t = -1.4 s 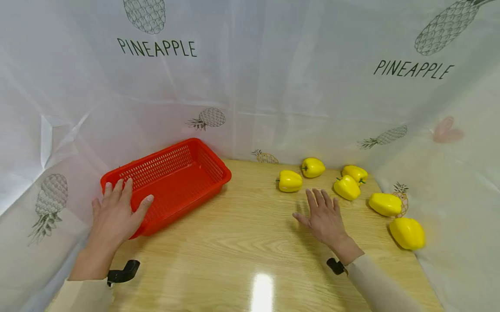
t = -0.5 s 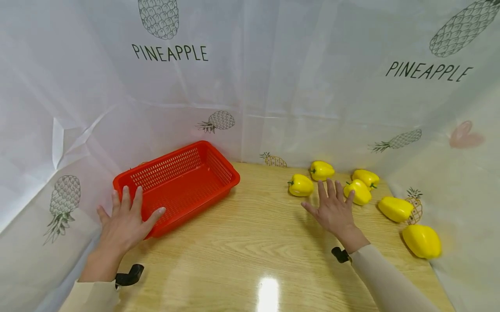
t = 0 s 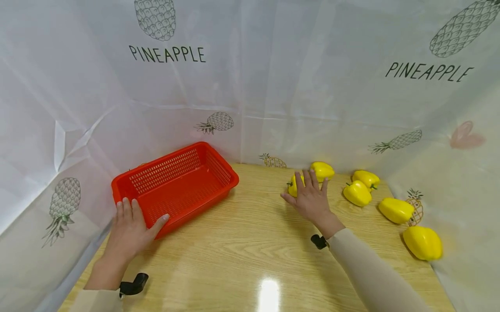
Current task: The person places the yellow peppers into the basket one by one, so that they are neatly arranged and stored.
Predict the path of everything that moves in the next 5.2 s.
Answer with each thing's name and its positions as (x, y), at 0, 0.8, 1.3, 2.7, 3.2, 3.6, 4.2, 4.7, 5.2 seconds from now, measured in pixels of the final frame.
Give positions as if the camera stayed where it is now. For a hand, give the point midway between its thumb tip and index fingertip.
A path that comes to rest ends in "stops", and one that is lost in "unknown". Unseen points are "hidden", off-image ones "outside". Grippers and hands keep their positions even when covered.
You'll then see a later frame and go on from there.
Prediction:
red plastic basket: (175, 189) (219, 190) (238, 197) (237, 196) (241, 197) stops
yellow bell pepper: (297, 185) (297, 185) (297, 185) (297, 185) (297, 185) (300, 184) (306, 188) (312, 193) (310, 193)
left hand: (146, 210) (184, 207) unknown
right hand: (291, 183) (268, 194) (284, 212) unknown

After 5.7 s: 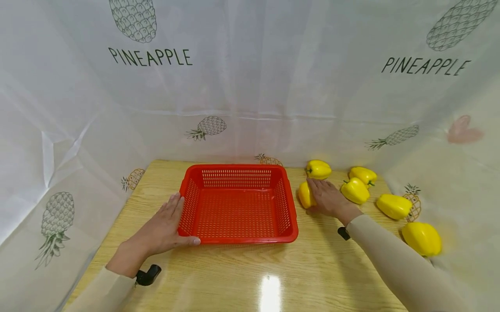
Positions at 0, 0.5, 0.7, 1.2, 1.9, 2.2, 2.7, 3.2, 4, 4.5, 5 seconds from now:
yellow bell pepper: (308, 195) (312, 187) (311, 184) (301, 165) (228, 176) (217, 185) (212, 191) stops
right hand: (311, 196) (315, 190) (315, 187) (304, 167) (229, 177) (217, 188) (213, 193) (210, 196) (209, 197) (209, 197) (224, 187)

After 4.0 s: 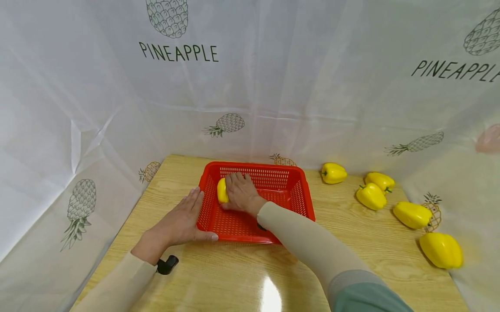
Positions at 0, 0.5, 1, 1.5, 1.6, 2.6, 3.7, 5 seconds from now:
yellow bell pepper: (371, 197) (371, 197) (371, 197) (371, 197) (371, 197) (371, 195) (359, 201) (341, 210)
right hand: (224, 193) (224, 194) (240, 185) (278, 176) (292, 175) (378, 194) (365, 206) (345, 213)

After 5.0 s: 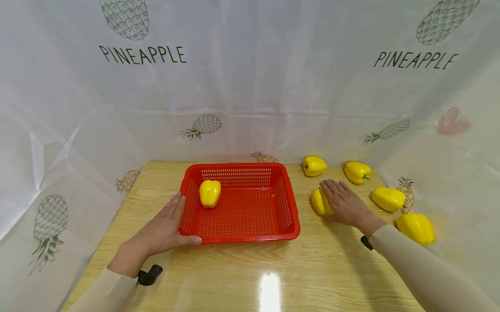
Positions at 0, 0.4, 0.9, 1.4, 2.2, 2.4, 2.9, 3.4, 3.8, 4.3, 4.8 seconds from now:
yellow bell pepper: (322, 201) (321, 202) (319, 195) (318, 192) (312, 178) (309, 174) (295, 167) (264, 166) (239, 180) (234, 190) (234, 192)
right hand: (327, 203) (325, 204) (324, 198) (322, 195) (317, 182) (314, 178) (298, 169) (267, 168) (240, 181) (234, 191) (233, 193)

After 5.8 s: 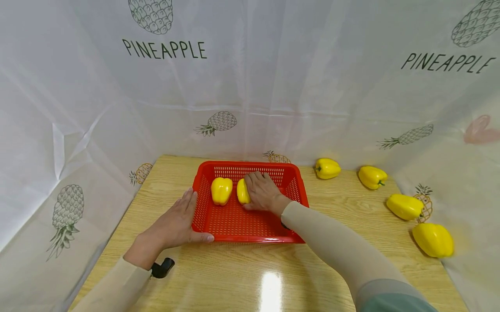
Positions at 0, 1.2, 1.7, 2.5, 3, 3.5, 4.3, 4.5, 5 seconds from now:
yellow bell pepper: (327, 168) (327, 168) (327, 168) (327, 166) (327, 168) (330, 176) (329, 194) stops
right hand: (245, 192) (281, 167) (322, 162) (328, 169) (331, 169) (334, 179) (335, 200) (336, 197) (330, 196)

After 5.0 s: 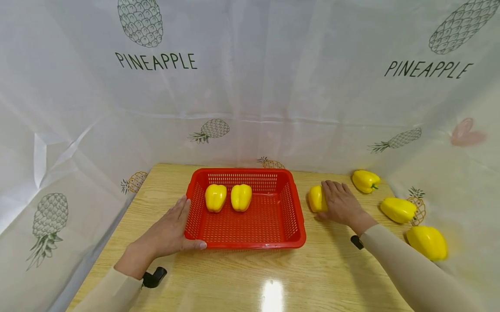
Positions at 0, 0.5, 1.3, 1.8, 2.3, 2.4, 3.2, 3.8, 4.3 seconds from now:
yellow bell pepper: (317, 198) (317, 197) (319, 194) (315, 176) (276, 179) (273, 183) (265, 196) stops
right hand: (323, 201) (322, 200) (325, 198) (318, 180) (280, 181) (276, 185) (266, 197) stops

